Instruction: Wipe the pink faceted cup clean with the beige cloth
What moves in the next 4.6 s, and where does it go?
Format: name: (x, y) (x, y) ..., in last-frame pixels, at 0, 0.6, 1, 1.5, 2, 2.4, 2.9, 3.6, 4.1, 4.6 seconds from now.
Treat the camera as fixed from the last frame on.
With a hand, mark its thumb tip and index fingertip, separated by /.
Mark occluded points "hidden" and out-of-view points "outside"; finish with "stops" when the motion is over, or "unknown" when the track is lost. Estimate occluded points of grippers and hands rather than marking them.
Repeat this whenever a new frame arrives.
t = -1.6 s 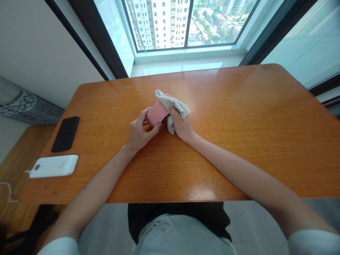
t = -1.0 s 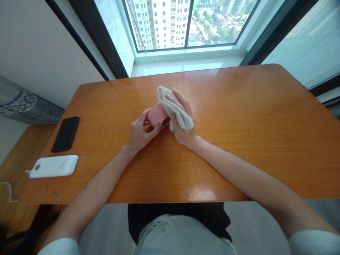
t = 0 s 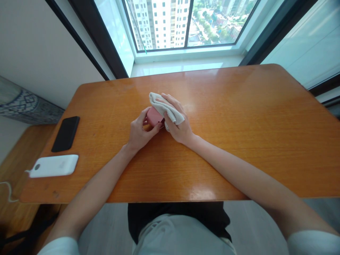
pink faceted cup: (156, 116) (161, 114) (158, 117) (155, 119) (152, 122) (155, 117) (158, 114) (159, 118) hidden hidden
beige cloth: (166, 108) (185, 103) (157, 122) (158, 118) (159, 115) (165, 110) (174, 108) (169, 110) (164, 114) (162, 115)
left hand: (161, 124)/(154, 109) (162, 125)/(154, 109) (159, 126)/(152, 127) (159, 125)/(150, 123) (160, 125)/(153, 119) (162, 125)/(155, 110) (161, 124)/(154, 109) (165, 130)/(159, 117) (165, 131)/(163, 116) (163, 126)/(155, 120)
right hand: (166, 114)/(155, 100) (186, 97)/(178, 99) (153, 138)/(138, 126) (154, 132)/(141, 118) (157, 125)/(147, 110) (164, 117)/(154, 101) (171, 105)/(165, 99) (167, 118)/(160, 101) (158, 126)/(151, 111) (153, 130)/(145, 115)

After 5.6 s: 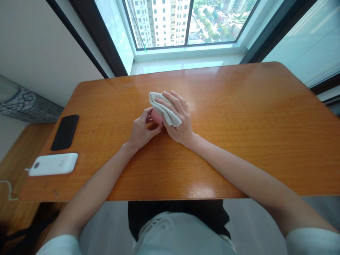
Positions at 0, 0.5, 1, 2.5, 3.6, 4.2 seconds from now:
pink faceted cup: (157, 116) (159, 114) (162, 111) hidden (158, 115) (160, 113)
beige cloth: (165, 108) (173, 104) (179, 104) (161, 112) (169, 106) (173, 104)
left hand: (163, 126)/(157, 110) (165, 126)/(156, 110) (164, 126)/(156, 110) (165, 125)/(154, 117) (164, 126)/(157, 109) (166, 126)/(157, 110)
right hand: (162, 116)/(155, 101) (171, 107)/(164, 94) (177, 98)/(171, 100) (155, 126)/(146, 109) (166, 112)/(159, 96) (170, 108)/(163, 94)

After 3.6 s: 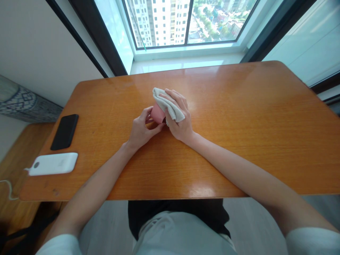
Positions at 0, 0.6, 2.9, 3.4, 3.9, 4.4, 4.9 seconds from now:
beige cloth: (168, 105) (173, 104) (156, 116) (158, 114) (159, 112) (165, 106) (173, 102)
right hand: (166, 112)/(158, 96) (170, 107)/(163, 93) (153, 127)/(140, 114) (153, 125)/(143, 109) (157, 122)/(148, 104) (164, 113)/(156, 95) (171, 107)/(166, 90)

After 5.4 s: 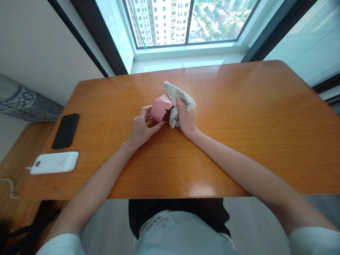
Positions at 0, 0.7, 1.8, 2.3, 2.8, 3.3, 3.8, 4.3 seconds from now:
pink faceted cup: (162, 109) (163, 109) (154, 121) (158, 116) (161, 113) (162, 111) (155, 121) (153, 121)
beige cloth: (179, 101) (180, 101) (161, 115) (170, 106) (177, 104) (179, 104) (163, 115) (160, 114)
left hand: (166, 123)/(156, 109) (165, 124)/(158, 112) (166, 129)/(156, 118) (167, 127)/(159, 110) (167, 127)/(159, 109) (167, 127)/(157, 108) (168, 131)/(158, 118) (164, 126)/(154, 116)
right hand: (177, 96)/(171, 100) (178, 97)/(171, 97) (156, 122)/(151, 108) (167, 112)/(159, 97) (175, 100)/(169, 103) (177, 99)/(170, 101) (160, 121)/(152, 106) (158, 123)/(149, 106)

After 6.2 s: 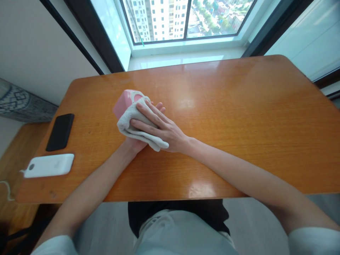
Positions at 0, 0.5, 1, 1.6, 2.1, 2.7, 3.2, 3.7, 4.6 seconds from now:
pink faceted cup: hidden (152, 121) (147, 111) (165, 110) (167, 110) (167, 110) (166, 110) (166, 110) (165, 103)
beige cloth: (141, 125) (165, 108) (167, 107) (180, 99) (220, 89) (180, 153) stops
right hand: (147, 136)/(130, 122) (161, 105)/(147, 106) (163, 115)/(156, 98) (176, 98)/(168, 92) (207, 102)/(212, 70) (162, 176)/(165, 134) (192, 102)/(198, 91) (192, 102)/(198, 91) (153, 120)/(146, 104)

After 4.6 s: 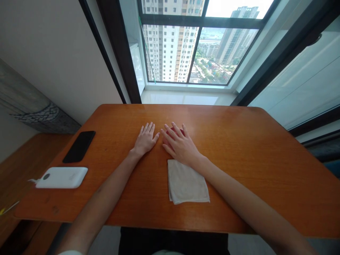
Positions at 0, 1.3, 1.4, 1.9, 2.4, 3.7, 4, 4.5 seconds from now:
pink faceted cup: (175, 133) (243, 131) stops
beige cloth: (188, 182) (225, 163) (250, 162) (270, 166) stops
right hand: (165, 145)/(160, 132) (212, 173)/(210, 155) (236, 166)/(235, 150) (205, 150)/(198, 142) (199, 134)/(199, 126) (198, 134)/(200, 126) (198, 134)/(199, 126) (204, 132)/(200, 127)

